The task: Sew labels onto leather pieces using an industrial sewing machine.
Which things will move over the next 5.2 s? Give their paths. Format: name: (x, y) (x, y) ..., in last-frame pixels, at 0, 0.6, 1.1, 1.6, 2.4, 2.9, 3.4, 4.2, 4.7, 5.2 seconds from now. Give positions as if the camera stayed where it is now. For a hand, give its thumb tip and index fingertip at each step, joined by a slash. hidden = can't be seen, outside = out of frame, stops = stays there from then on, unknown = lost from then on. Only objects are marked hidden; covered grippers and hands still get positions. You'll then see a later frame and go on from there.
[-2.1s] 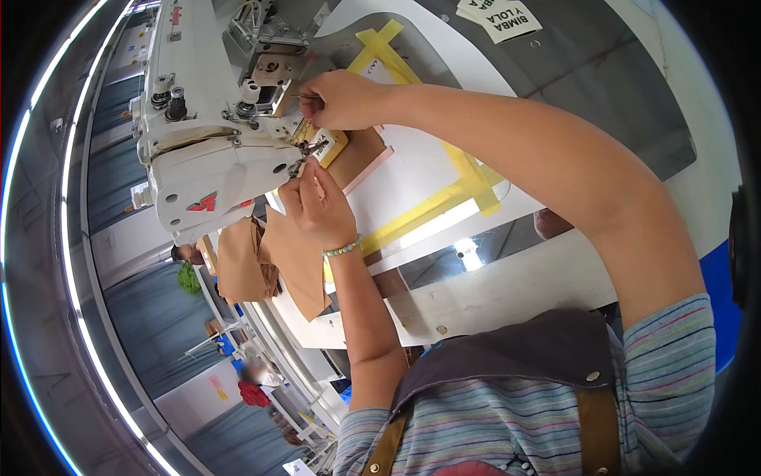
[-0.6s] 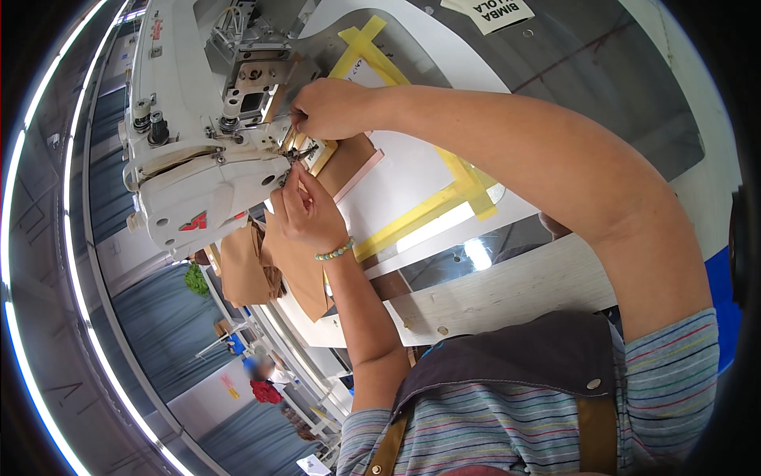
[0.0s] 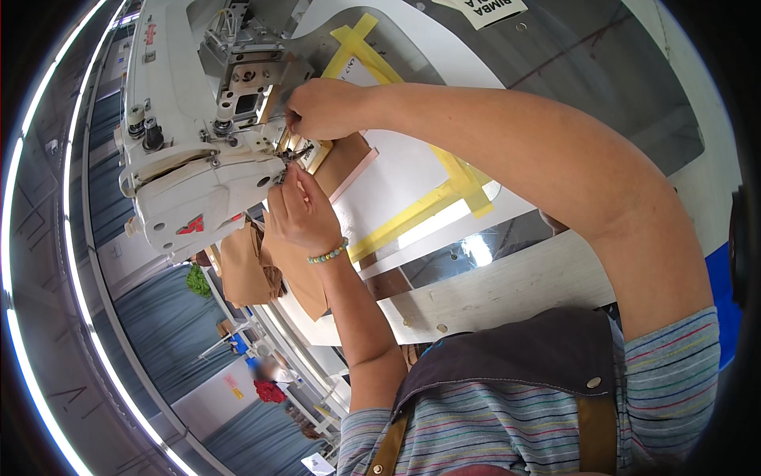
black thread snips: (294, 115) (293, 116) (292, 116) (284, 118) (284, 137) (279, 132) (291, 129) (323, 133) (295, 123) (297, 146)
left hand: (293, 168)/(292, 167) (293, 167)/(294, 168) (292, 163)/(294, 164) (297, 164)/(289, 160) (302, 175)/(294, 167) (300, 182)/(297, 173) (302, 178)/(302, 182) (347, 178)/(338, 175) (342, 168)/(339, 167) (344, 172)/(342, 171)
right hand: (296, 129)/(298, 129) (296, 130)/(297, 129) (299, 131)/(297, 131) (297, 143)/(283, 146) (301, 156)/(288, 151) (305, 140)/(293, 142) (311, 141)/(304, 142) (355, 171)/(351, 156) (307, 153)/(312, 143) (304, 153)/(302, 145)

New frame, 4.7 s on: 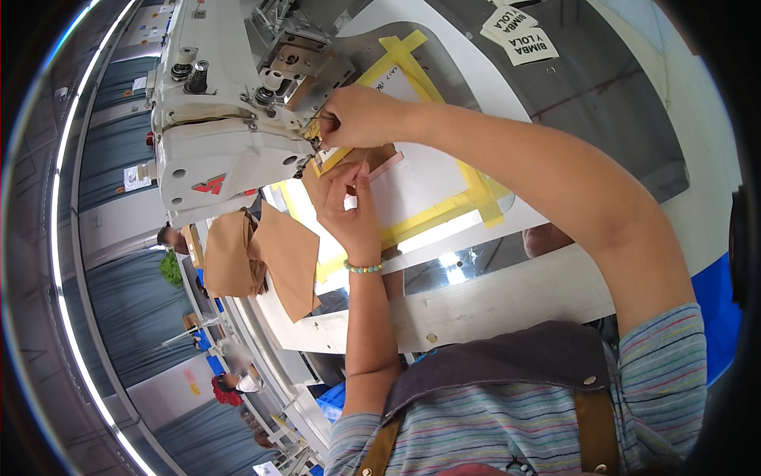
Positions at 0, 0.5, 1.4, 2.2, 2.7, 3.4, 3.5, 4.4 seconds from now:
black thread snips: (323, 115) (321, 138) (357, 103) hidden hidden hidden outside (349, 96)
left hand: (361, 166)/(358, 166) (362, 171)/(360, 170) (335, 165)/(341, 169) (337, 141)/(340, 141) (343, 140)/(346, 143) (347, 134)/(349, 137) (349, 135)/(351, 137) (345, 138)/(345, 138)
right hand: (329, 146)/(334, 139) (327, 145)/(326, 138) (382, 139)/(387, 125) unknown

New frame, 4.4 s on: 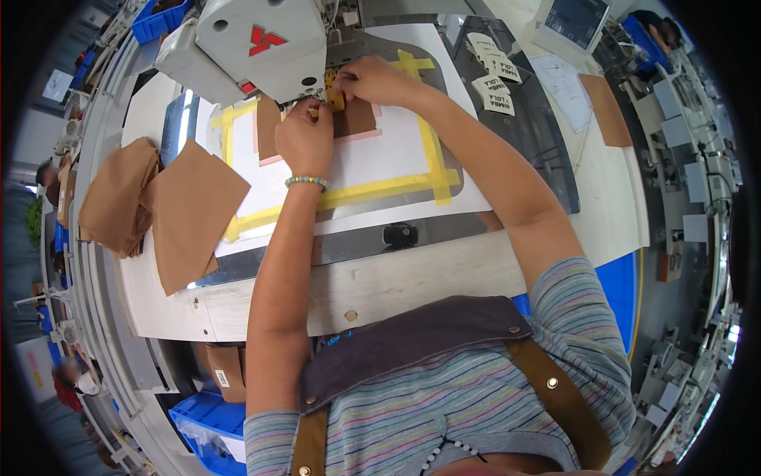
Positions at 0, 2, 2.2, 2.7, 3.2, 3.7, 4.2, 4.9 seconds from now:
black thread snips: (346, 76) (341, 90) (340, 85) (345, 78) (340, 87) (339, 82) (354, 68) (373, 99)
right hand: (335, 87)/(339, 88) (331, 104)/(334, 105) (329, 97)/(331, 99) (329, 91)/(331, 100) (329, 101)/(332, 104) (324, 94)/(335, 92) (334, 77)/(342, 85) (329, 91)/(360, 115)

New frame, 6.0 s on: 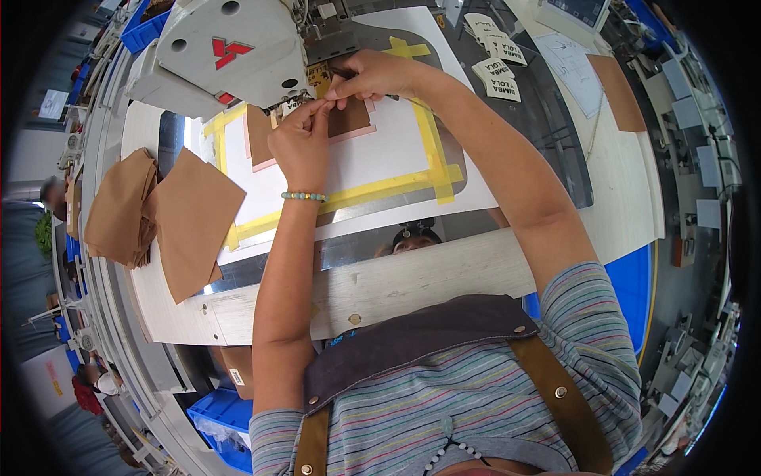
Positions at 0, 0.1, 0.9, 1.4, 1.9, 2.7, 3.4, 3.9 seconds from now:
black thread snips: (345, 74) (345, 73) (345, 74) (348, 74) (339, 86) (333, 78) stops
left hand: (326, 105)/(322, 102) (326, 105)/(322, 102) (333, 105)/(320, 101) (315, 103)/(317, 100) (318, 107)/(313, 105) (311, 106)/(309, 109) stops
right hand: (331, 98)/(334, 100) (332, 98)/(335, 101) (331, 101)/(334, 99) (336, 98)/(333, 97) (334, 113)/(333, 108) (330, 86)/(325, 76) stops

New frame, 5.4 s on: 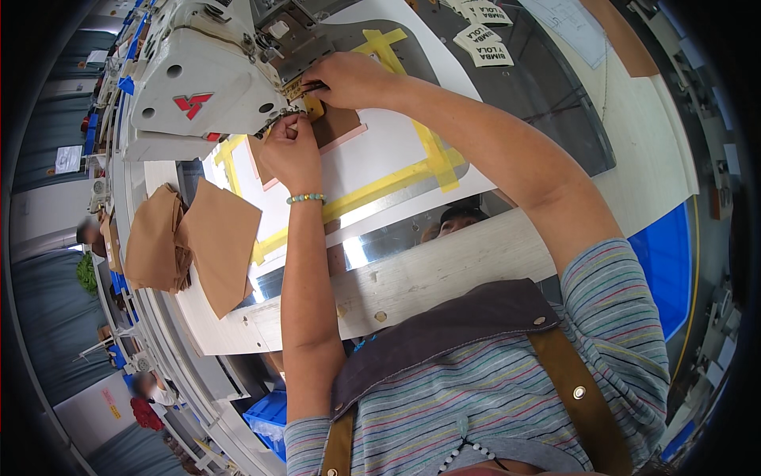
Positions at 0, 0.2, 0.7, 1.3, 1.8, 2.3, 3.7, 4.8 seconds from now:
right hand: (316, 95)/(311, 87) (315, 94)/(311, 88) (311, 108)/(311, 100) (311, 104)/(314, 102) (312, 97)/(312, 93) stops

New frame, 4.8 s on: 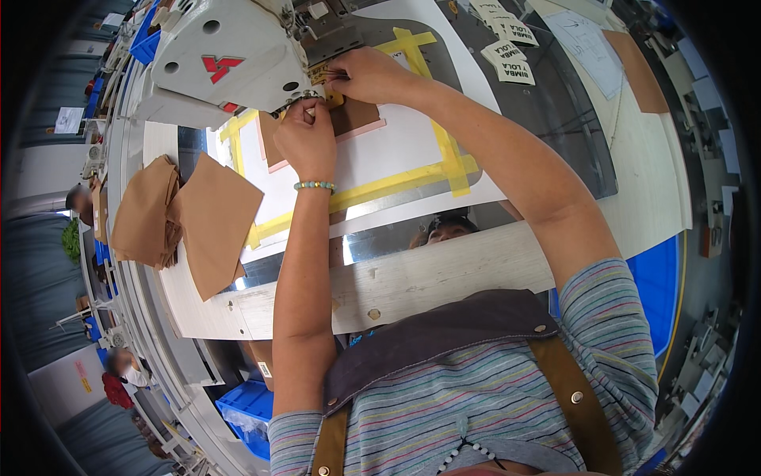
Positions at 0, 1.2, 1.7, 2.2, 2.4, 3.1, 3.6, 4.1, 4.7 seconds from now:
black thread snips: (337, 75) (335, 76) (327, 84) (328, 83) (328, 83) (324, 88) stops
right hand: (330, 88)/(332, 81) (330, 88)/(333, 81) (326, 92)/(320, 88) (325, 94)/(322, 89) (325, 93)/(322, 90) (328, 95)/(315, 88) (328, 94)/(314, 89) (330, 92)/(312, 87) (328, 95)/(319, 88)

